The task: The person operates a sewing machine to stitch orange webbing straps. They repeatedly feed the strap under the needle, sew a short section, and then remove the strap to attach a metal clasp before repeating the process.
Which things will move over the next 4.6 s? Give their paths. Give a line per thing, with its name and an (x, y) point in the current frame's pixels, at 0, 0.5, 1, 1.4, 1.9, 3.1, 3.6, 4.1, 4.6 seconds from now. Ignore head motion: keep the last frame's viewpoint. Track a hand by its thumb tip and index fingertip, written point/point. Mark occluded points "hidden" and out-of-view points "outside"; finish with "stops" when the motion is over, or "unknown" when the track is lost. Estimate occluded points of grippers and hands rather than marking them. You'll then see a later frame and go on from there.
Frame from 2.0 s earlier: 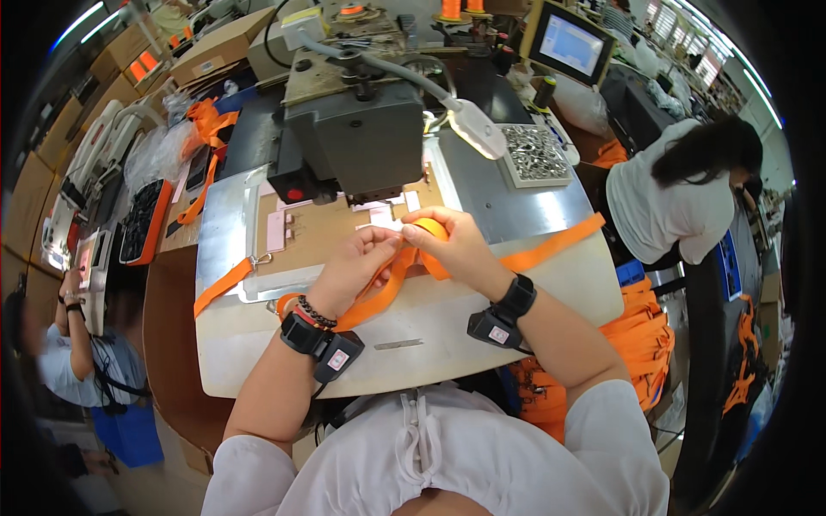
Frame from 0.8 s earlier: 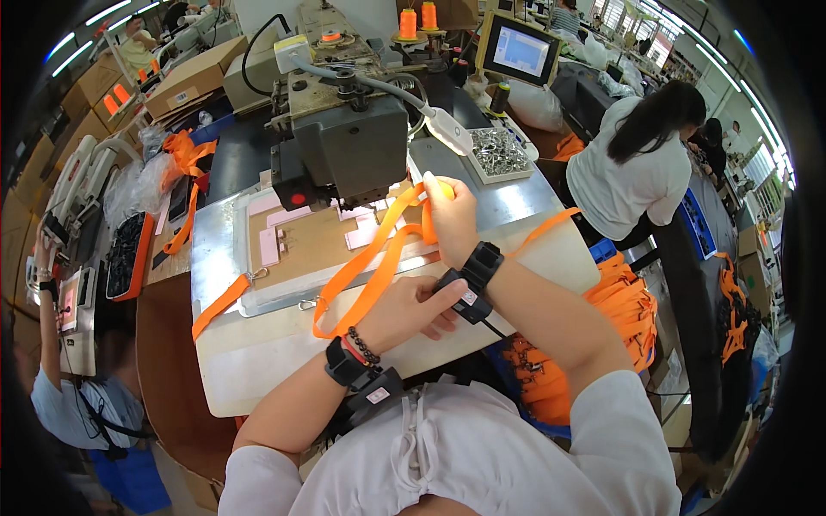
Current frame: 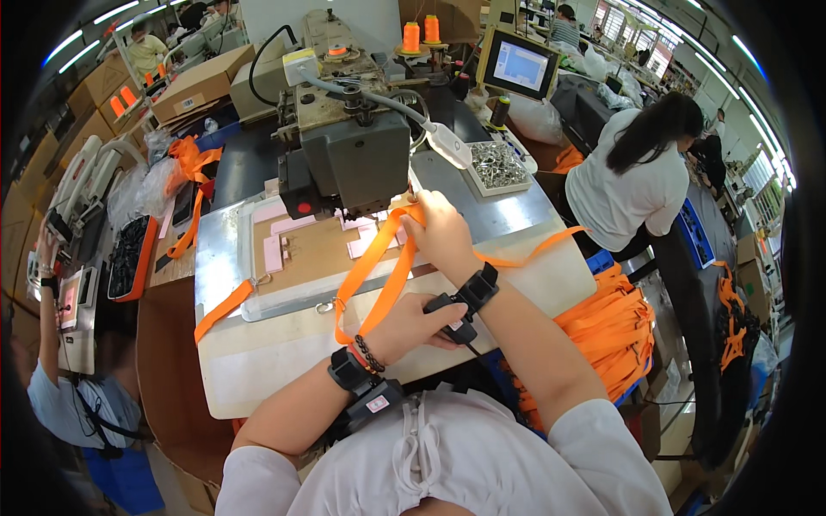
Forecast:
orange webbing strap with metal clasp: (394, 224) (391, 219) (390, 226) (389, 223) (336, 362) (337, 370) (337, 377) stops
left hand: (461, 308)/(457, 316) (465, 306)/(459, 310) (469, 302)/(468, 311) (427, 281)/(435, 293) (279, 214)/(296, 226) (239, 225)/(249, 224) (241, 224)/(250, 217) (258, 216)/(272, 221) (266, 210)/(277, 214)
right hand: (407, 221)/(414, 203) (406, 201)/(412, 197) (415, 205)/(415, 199) (417, 216)/(419, 211) (306, 376)/(320, 367) (297, 366)/(314, 368) (295, 363)/(305, 370) (300, 364)/(313, 372) (302, 369)/(318, 376)

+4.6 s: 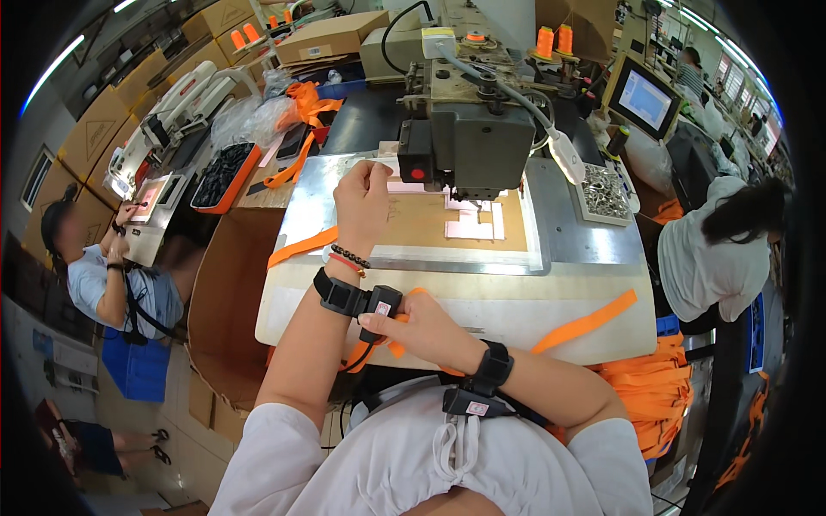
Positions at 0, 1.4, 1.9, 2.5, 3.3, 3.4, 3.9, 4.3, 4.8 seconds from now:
orange webbing strap with metal clasp: (398, 344) (506, 248) (495, 240) (490, 253) (488, 250) (488, 250) (493, 259) (497, 251) (537, 293)
left hand: (378, 167)/(387, 173) (490, 246)/(497, 258) (470, 253)/(479, 239) (480, 257)/(478, 259) (474, 253)/(472, 258) (475, 250)/(473, 258) (487, 251)/(484, 249) (467, 226)/(470, 237) (209, 250)/(227, 242)
right hand: (364, 322)/(374, 334) (504, 222)/(494, 230) (508, 227)/(489, 233) (496, 264)/(491, 256) (495, 261)/(491, 257) (495, 256)/(491, 257) (515, 256)/(512, 252) (523, 250)/(520, 251) (581, 224)/(577, 233)

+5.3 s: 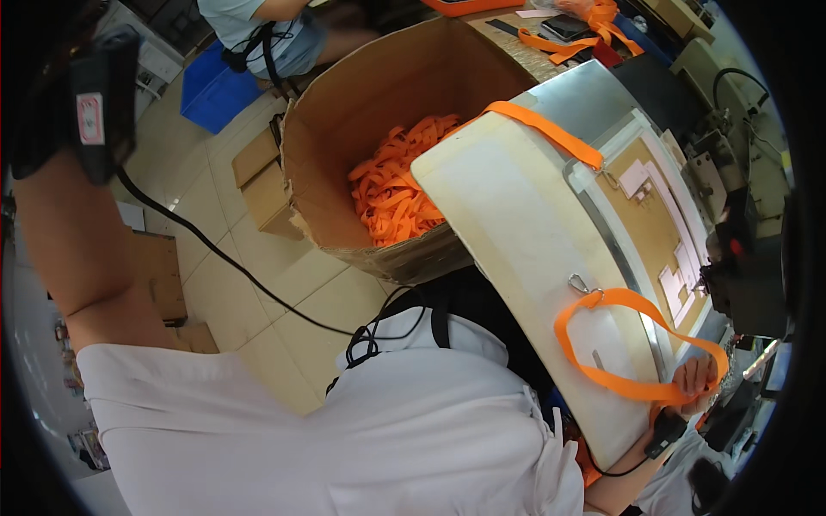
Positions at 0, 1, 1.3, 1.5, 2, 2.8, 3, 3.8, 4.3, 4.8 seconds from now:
orange webbing strap with metal clasp: (639, 388) (676, 318) (693, 354) stops
left hand: (360, 125)/(375, 119) (659, 16)/(650, 37) (723, 77)/(713, 91) unknown
right hand: (714, 390)/(707, 383) (679, 338)/(696, 324) (630, 382)/(664, 353) (564, 314)/(625, 233) (577, 295)/(595, 252) (565, 368)/(558, 371) (565, 308)/(553, 334) (578, 243)/(630, 225) (658, 221)/(670, 206) (675, 228)/(690, 191)

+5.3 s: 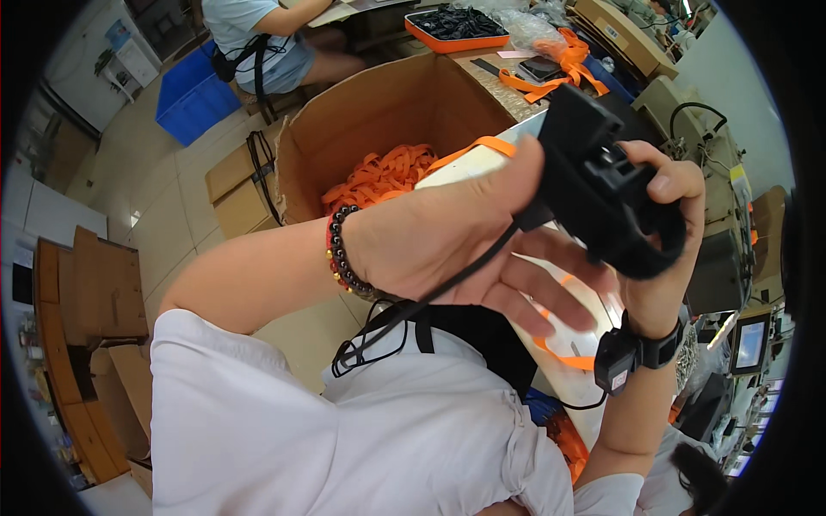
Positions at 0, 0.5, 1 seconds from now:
left hand: (534, 141)/(606, 236) (697, 88)/(652, 66) (715, 269)/(719, 244)
right hand: (616, 221)/(651, 186) (657, 203)/(612, 96) unknown

